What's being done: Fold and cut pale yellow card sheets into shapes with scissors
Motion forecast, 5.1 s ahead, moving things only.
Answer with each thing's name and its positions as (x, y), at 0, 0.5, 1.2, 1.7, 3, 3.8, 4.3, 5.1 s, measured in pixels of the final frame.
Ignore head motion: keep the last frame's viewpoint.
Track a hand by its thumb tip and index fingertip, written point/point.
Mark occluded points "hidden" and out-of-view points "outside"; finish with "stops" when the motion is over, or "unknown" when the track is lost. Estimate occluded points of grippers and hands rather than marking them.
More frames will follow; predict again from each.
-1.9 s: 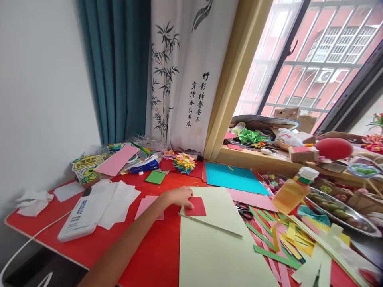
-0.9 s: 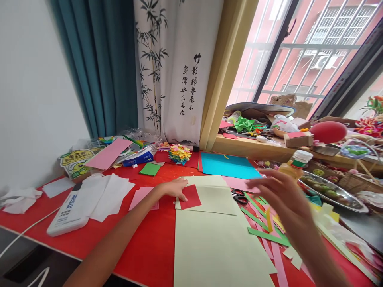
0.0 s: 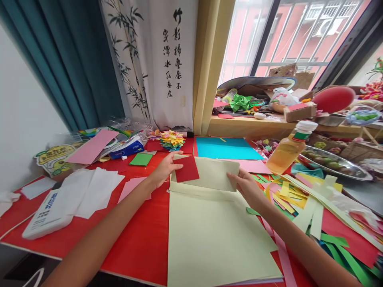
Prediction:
red paper square: (186, 169) (185, 183) (185, 184) (185, 183) (190, 175) stops
folded pale yellow card strip: (208, 174) (207, 187) (206, 187) (205, 186) (209, 173) stops
left hand: (185, 165)/(184, 152) (183, 183)/(184, 172) (184, 185)/(182, 174) (185, 184)/(184, 172) (187, 173)/(182, 161) (187, 175)/(188, 166) (188, 180)/(191, 171) (185, 172)/(186, 163)
right hand: (229, 173)/(223, 168) (225, 184)/(224, 184) (223, 187)/(222, 179) (220, 185)/(221, 175) (228, 174)/(226, 168) (227, 177)/(222, 174) (227, 180)/(220, 174) (229, 175)/(226, 164)

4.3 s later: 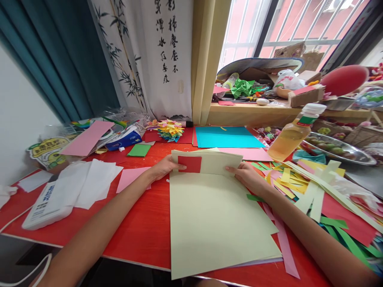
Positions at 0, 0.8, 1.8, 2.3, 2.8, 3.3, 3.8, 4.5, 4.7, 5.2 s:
red paper square: (190, 164) (190, 164) (193, 164) (194, 160) (193, 161) (196, 176) (197, 178) (187, 167) stops
left hand: (187, 169)/(191, 160) (184, 161)/(185, 152) (188, 163)/(186, 161) (188, 161)/(187, 156) (186, 162)/(188, 154) (188, 166)/(188, 162) (193, 178)/(188, 171) (183, 165)/(185, 161) (183, 164)/(187, 160) (183, 165)/(184, 161)
right hand: (227, 168)/(220, 163) (230, 163)/(227, 152) (230, 164)/(231, 167) (231, 161)/(229, 162) (231, 162)/(225, 158) (229, 167)/(228, 166) (228, 170)/(227, 168) (228, 169)/(226, 168) (228, 169)/(226, 168) (228, 170)/(229, 169)

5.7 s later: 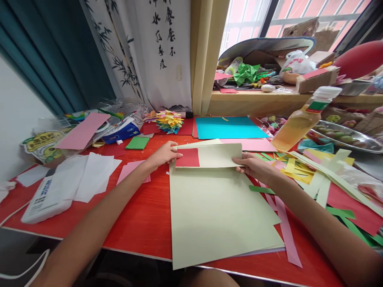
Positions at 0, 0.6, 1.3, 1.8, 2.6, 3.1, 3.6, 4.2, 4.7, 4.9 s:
red paper square: (187, 158) (188, 153) (189, 153) (189, 153) (193, 151) (188, 153) stops
folded pale yellow card strip: (210, 155) (213, 151) (213, 152) (213, 151) (217, 148) (213, 152) stops
left hand: (185, 155)/(180, 147) (186, 153)/(180, 155) (185, 154)/(182, 156) (186, 154)/(180, 155) (190, 153)/(184, 155) (187, 154)/(184, 153) (186, 158)/(186, 154) (186, 158)/(179, 159) (187, 156)/(175, 156) (187, 156)/(175, 157)
right hand: (232, 160)/(235, 160) (237, 157)/(229, 152) (237, 158)/(229, 155) (237, 158)/(229, 155) (243, 149)/(237, 143) (237, 153)/(231, 147) (235, 155)/(230, 145) (233, 158)/(227, 156) stops

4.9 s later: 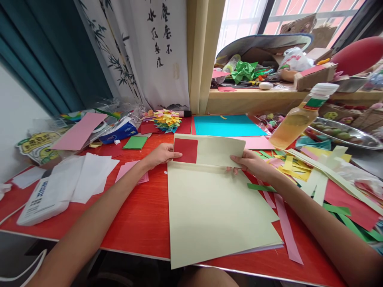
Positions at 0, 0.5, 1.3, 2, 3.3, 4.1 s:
red paper square: (186, 151) (186, 150) (188, 138) (192, 136) stops
folded pale yellow card strip: (209, 150) (210, 150) (217, 137) (223, 132) stops
left hand: (185, 155)/(173, 156) (184, 155)/(174, 156) (186, 143)/(182, 145) (190, 145)/(182, 148) (190, 147)/(182, 150) (190, 145)/(186, 147)
right hand: (231, 158)/(224, 156) (232, 156)/(225, 156) (245, 145)/(239, 139) (253, 138)/(252, 134) stops

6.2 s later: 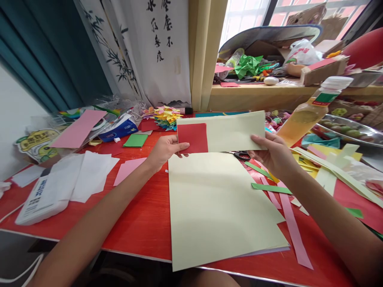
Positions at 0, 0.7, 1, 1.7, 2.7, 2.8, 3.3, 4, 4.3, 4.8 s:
red paper square: (193, 138) (181, 131) (173, 121) (194, 128) stops
folded pale yellow card strip: (221, 133) (204, 123) (199, 105) (238, 105) (239, 108) stops
black-handled scissors: (241, 155) (240, 152) (245, 136) (229, 160) stops
left hand: (193, 145)/(189, 146) (181, 136)/(180, 138) (174, 128)/(174, 129) (193, 137)/(194, 135) (194, 137)/(195, 136) stops
right hand: (251, 138)/(248, 134) (244, 155)/(244, 153) (244, 145)/(245, 140) (222, 165)/(231, 180) (224, 166)/(228, 180) (224, 166)/(227, 180) stops

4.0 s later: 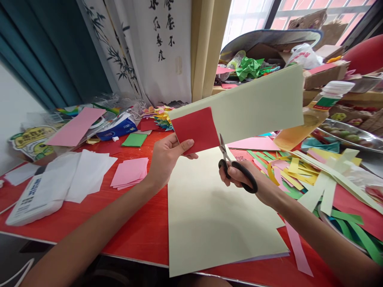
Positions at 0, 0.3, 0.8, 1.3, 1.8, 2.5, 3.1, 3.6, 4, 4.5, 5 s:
red paper square: (195, 131) (195, 130) (196, 132) (196, 130) (197, 132) (196, 132) (196, 132) (196, 132) (199, 137) (199, 139) (196, 148)
folded pale yellow card strip: (242, 110) (242, 110) (242, 111) (242, 109) (242, 110) (241, 110) (239, 112) (239, 114) (227, 124) (220, 135) (219, 145)
black-handled scissors: (230, 163) (230, 164) (229, 164) (230, 163) (230, 163) (228, 163) (226, 163) (225, 165) (227, 165) (224, 165) (222, 170)
left hand: (195, 139)/(196, 136) (195, 139)/(196, 136) (196, 141)/(197, 138) (195, 140)/(196, 138) (196, 140)/(197, 136) (196, 140)/(197, 139) (195, 139)/(196, 138) (195, 140)/(197, 139) (199, 145)/(198, 148) (199, 145)/(198, 148) (198, 153)/(194, 157)
right hand: (224, 168)/(228, 183) (222, 168)/(228, 183) (221, 168)/(228, 184) (222, 167)/(228, 183) (220, 167)/(228, 184) (220, 168)/(232, 187) (217, 169)/(232, 186) (216, 170)/(230, 187) (217, 168)/(230, 186) (216, 169)/(229, 188) (213, 168)/(221, 188)

